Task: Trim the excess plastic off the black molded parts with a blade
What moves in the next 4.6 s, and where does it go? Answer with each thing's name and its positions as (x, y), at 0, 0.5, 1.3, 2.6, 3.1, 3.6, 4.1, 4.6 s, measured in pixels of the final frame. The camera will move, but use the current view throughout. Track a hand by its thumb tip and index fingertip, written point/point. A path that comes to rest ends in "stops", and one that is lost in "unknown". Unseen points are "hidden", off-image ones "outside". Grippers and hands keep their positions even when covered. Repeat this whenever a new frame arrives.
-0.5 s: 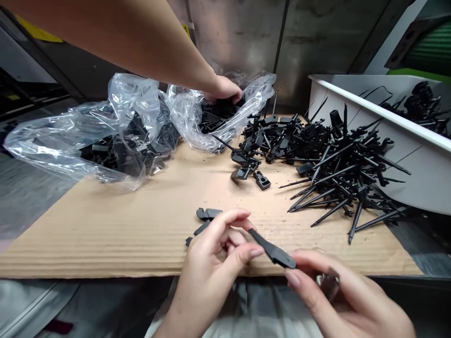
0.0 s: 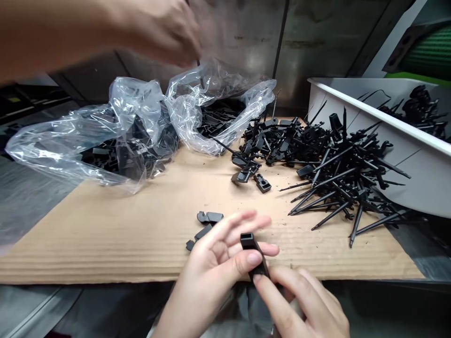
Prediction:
small metal trimming blade: (322, 282) (314, 276) (284, 262) (290, 280) (288, 257) stops
long flat black molded part: (254, 256) (255, 247) (266, 249) (269, 262) (275, 269) (273, 264) (276, 263) (277, 262)
left hand: (262, 249)/(258, 213) (259, 250)/(270, 242) (261, 250)/(278, 251) (269, 266)/(288, 259) (273, 271)/(292, 268) (272, 269)/(290, 260) (269, 265)/(288, 256) (272, 266)/(289, 255)

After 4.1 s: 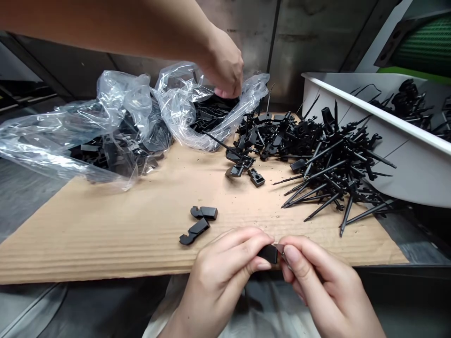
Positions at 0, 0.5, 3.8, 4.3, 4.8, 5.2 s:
small metal trimming blade: (280, 249) (282, 248) hidden (275, 266) (278, 252) (309, 283)
long flat black molded part: (268, 253) (268, 252) (254, 263) (256, 260) (258, 261) (260, 263)
left hand: (261, 256)/(279, 246) (263, 257)/(280, 245) (256, 251)/(262, 267) (257, 251)/(267, 262) (257, 254)/(267, 265) (267, 259)/(273, 252)
right hand: (286, 252)/(278, 272) (291, 250)/(279, 259) unknown

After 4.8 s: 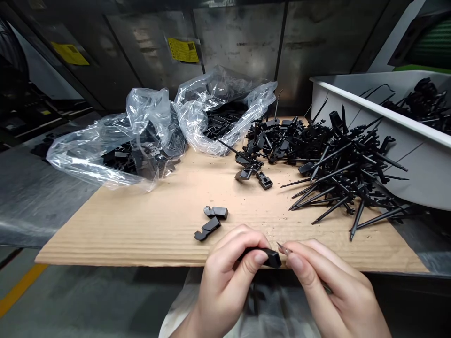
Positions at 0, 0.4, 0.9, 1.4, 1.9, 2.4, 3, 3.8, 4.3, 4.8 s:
small metal trimming blade: (284, 250) (313, 278) (312, 258) (297, 251) (299, 252) (298, 253) (295, 260) (328, 268) (314, 263) (302, 259)
long flat black molded part: (265, 256) (267, 258) (274, 251) (278, 250) (279, 250) (280, 251) (279, 249) (270, 239) (235, 199) (278, 253)
left hand: (264, 250)/(273, 260) (273, 255)/(279, 249) (275, 255)/(290, 241) (275, 255)/(295, 240) (270, 254)/(294, 240) (271, 254)/(295, 242) (272, 251)/(296, 242) (267, 242)/(285, 238) (234, 217)/(251, 212) (272, 260)/(291, 246)
right hand: (295, 262)/(282, 260) (285, 271)/(276, 252) (314, 267)/(297, 238) (309, 269)/(298, 255) (317, 271)/(297, 254) (311, 272)/(294, 255) (314, 276)/(294, 267) (321, 251)/(302, 241) unknown

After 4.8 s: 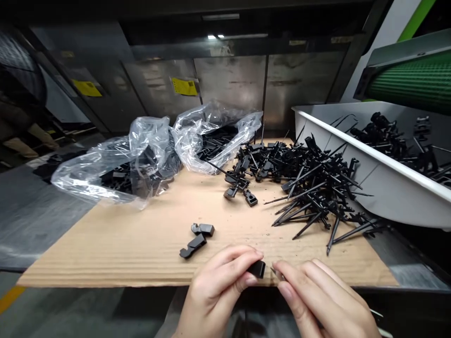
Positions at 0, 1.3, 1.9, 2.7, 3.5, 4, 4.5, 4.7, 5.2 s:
small metal trimming blade: (278, 274) (274, 279) (276, 279) (295, 263) hidden hidden (272, 268) (269, 269) (286, 243)
long flat black molded part: (256, 269) (261, 274) (260, 276) (248, 296) hidden hidden hidden hidden hidden
black molded block with hook: (193, 246) (193, 246) (193, 246) (193, 246) (196, 249) (269, 278) (250, 256) (253, 258) (253, 269)
left hand: (251, 277)/(267, 261) (249, 278)/(268, 266) (252, 279)/(273, 272) (241, 308)/(261, 289) (206, 255)/(203, 254) (271, 285)/(277, 272) (246, 257)/(258, 251) (247, 259)/(261, 252) (252, 268)/(263, 259)
right hand: (283, 284)/(271, 267) (285, 289)/(272, 282) (287, 291)/(274, 273) (277, 262)/(270, 246) unknown

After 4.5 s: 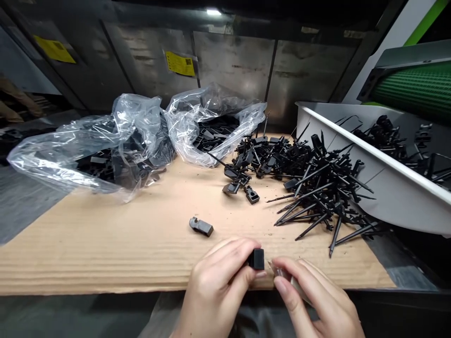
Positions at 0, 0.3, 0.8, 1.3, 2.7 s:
small metal trimming blade: (278, 271) (275, 272) (292, 244) (280, 272) (291, 274)
black molded block with hook: (256, 259) (259, 261) (260, 275) (260, 268) (260, 275)
left hand: (250, 260)/(265, 254) (251, 262)/(267, 254) (257, 272)/(270, 262) (260, 270)/(270, 262) (255, 283)/(262, 264)
right hand: (282, 284)/(272, 268) (280, 284)/(271, 272) (293, 267)/(283, 256) (290, 276)/(279, 283) (292, 288)/(278, 270)

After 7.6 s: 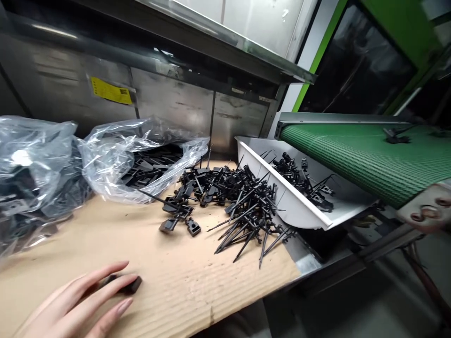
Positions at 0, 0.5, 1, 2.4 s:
small metal trimming blade: hidden hidden (311, 301) (211, 315)
black molded block with hook: hidden hidden (186, 290) (194, 309)

